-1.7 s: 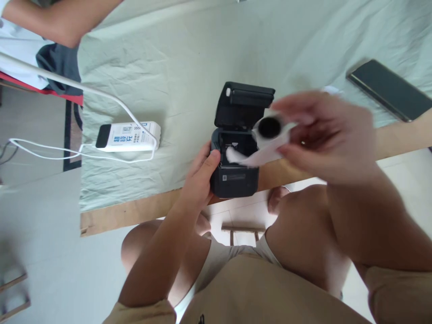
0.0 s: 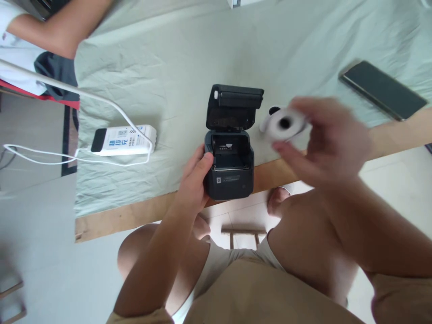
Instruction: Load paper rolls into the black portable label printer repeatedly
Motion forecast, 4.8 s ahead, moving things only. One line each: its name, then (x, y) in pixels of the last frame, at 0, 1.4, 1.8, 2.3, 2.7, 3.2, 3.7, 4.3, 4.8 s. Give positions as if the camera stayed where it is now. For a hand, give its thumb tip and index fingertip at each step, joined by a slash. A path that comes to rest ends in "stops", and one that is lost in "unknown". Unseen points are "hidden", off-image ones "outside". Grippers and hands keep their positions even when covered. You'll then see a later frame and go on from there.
right hand: (272, 141)/(280, 111) (272, 135)/(271, 122) (236, 161)/(233, 129) (230, 158)/(231, 126) (239, 146)/(236, 124) (238, 137)/(237, 120) (240, 147)/(235, 124) (242, 149)/(237, 127) (243, 152)/(241, 125)

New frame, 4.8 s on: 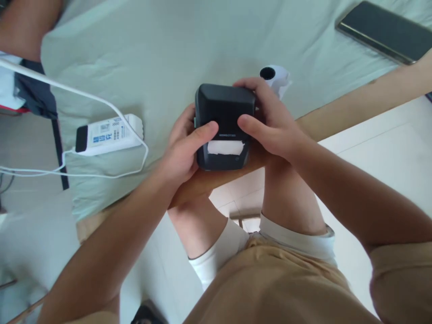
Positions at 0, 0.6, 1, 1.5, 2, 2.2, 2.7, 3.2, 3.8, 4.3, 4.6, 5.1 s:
black portable label printer: (224, 126) (209, 117) (217, 121) (218, 122) (217, 119) (215, 120) (214, 113) (216, 118) (217, 115) stops
white paper roll with narrow core: hidden hidden hidden hidden hidden hidden (218, 115) (219, 118) (346, 58) (316, 55) stops
left hand: (217, 117)/(218, 111) (196, 105)/(203, 103) (205, 102)/(210, 105) (190, 100)/(207, 106) (189, 101)/(206, 106) (189, 102)/(201, 110) (189, 97)/(209, 103) (199, 101)/(207, 105) stops
right hand: (233, 121)/(228, 94) (244, 102)/(232, 87) (241, 106)/(238, 92) (239, 106)/(236, 91) (236, 107)/(235, 88) (231, 128)/(234, 85) (245, 69)/(254, 61) (223, 125)/(211, 107) (317, 74)/(327, 61) (266, 87)/(262, 53) (251, 98)/(259, 73) (254, 90)/(253, 70)

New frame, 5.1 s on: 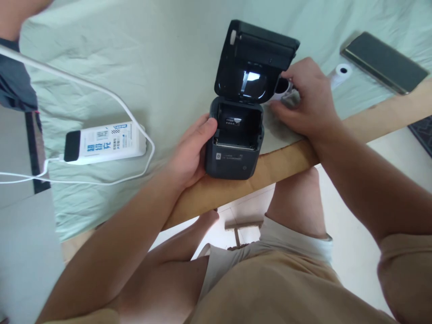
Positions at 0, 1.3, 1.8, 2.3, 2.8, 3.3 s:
thin paper roll with wide black core: (281, 89) (233, 133) (236, 135) (235, 138) hidden hidden
left hand: (216, 114)/(228, 121) (230, 131)/(223, 112) (228, 130)/(222, 107) (238, 147)/(222, 108) (233, 129)/(226, 116) (239, 131)/(234, 122)
right hand: (267, 105)/(270, 85) (235, 149)/(235, 150) (249, 142)/(247, 148) (285, 97)/(297, 43) (244, 136)/(240, 99) (244, 133)/(243, 103)

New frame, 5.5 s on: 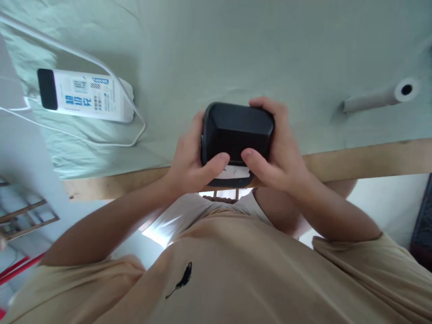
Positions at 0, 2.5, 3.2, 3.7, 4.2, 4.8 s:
black portable label printer: (236, 144) (235, 152) stops
thin paper roll with wide black core: hidden (241, 158) (301, 120) stops
white paper roll with narrow core: (381, 97) (381, 97) (381, 97) (375, 95) hidden (239, 163)
right hand: (239, 155)/(242, 108) (248, 168)/(240, 143) unknown

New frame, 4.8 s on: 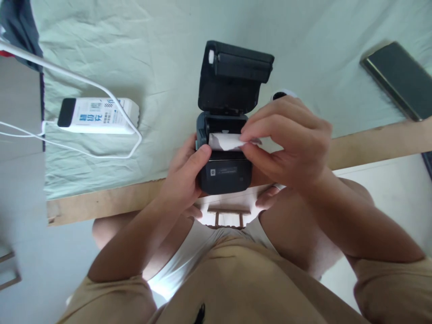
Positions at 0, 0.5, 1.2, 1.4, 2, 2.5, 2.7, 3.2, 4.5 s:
black portable label printer: (225, 142) (224, 142) (224, 152) (222, 151) (221, 151) (225, 148) (224, 143) (228, 146) (228, 147)
thin paper roll with wide black core: (281, 96) (281, 96) (281, 96) (281, 96) (281, 96) (281, 96) (281, 96) (281, 96) (309, 97)
white paper roll with narrow core: (229, 141) (225, 147) hidden hidden hidden (227, 144) (227, 143) (415, 29) hidden
left hand: (213, 139)/(216, 140) (227, 162)/(214, 135) (225, 160)/(211, 131) (216, 147)/(213, 137) (188, 128)/(205, 138) (192, 130)/(206, 139) (193, 124)/(213, 135) (207, 136)/(215, 143) (207, 134)/(217, 137)
right hand: (244, 136)/(245, 149) (226, 175)/(233, 174) (238, 145)/(275, 154) (234, 148)/(268, 155) (238, 151)/(267, 153) (268, 114)/(294, 120) (241, 123)/(246, 127) (358, 44)/outside (282, 125)/(317, 72)

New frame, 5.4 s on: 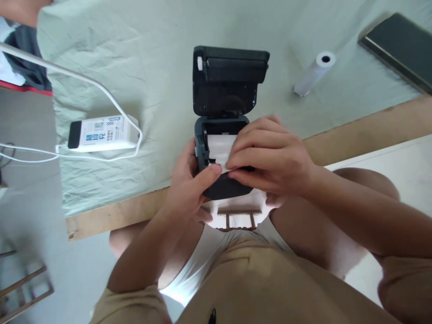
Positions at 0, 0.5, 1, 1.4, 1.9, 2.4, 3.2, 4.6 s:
black portable label printer: (224, 147) (224, 147) (226, 155) (225, 156) (224, 156) (223, 156) (227, 147) (227, 149)
thin paper roll with wide black core: (221, 148) (223, 155) hidden hidden hidden hidden (227, 150) (275, 97)
left hand: (221, 158)/(215, 142) (228, 164)/(214, 143) (228, 170)/(212, 140) (198, 145)/(213, 138) (190, 138)/(214, 137) (195, 139)/(209, 146) (211, 143)/(217, 141) (209, 141)/(215, 145)
right hand: (226, 169)/(230, 169) (238, 178)/(237, 174) (279, 122)/(262, 94) (235, 153)/(225, 118) (233, 149)/(222, 118) (235, 164)/(229, 122) (237, 131)/(240, 130) (295, 90)/(298, 58)

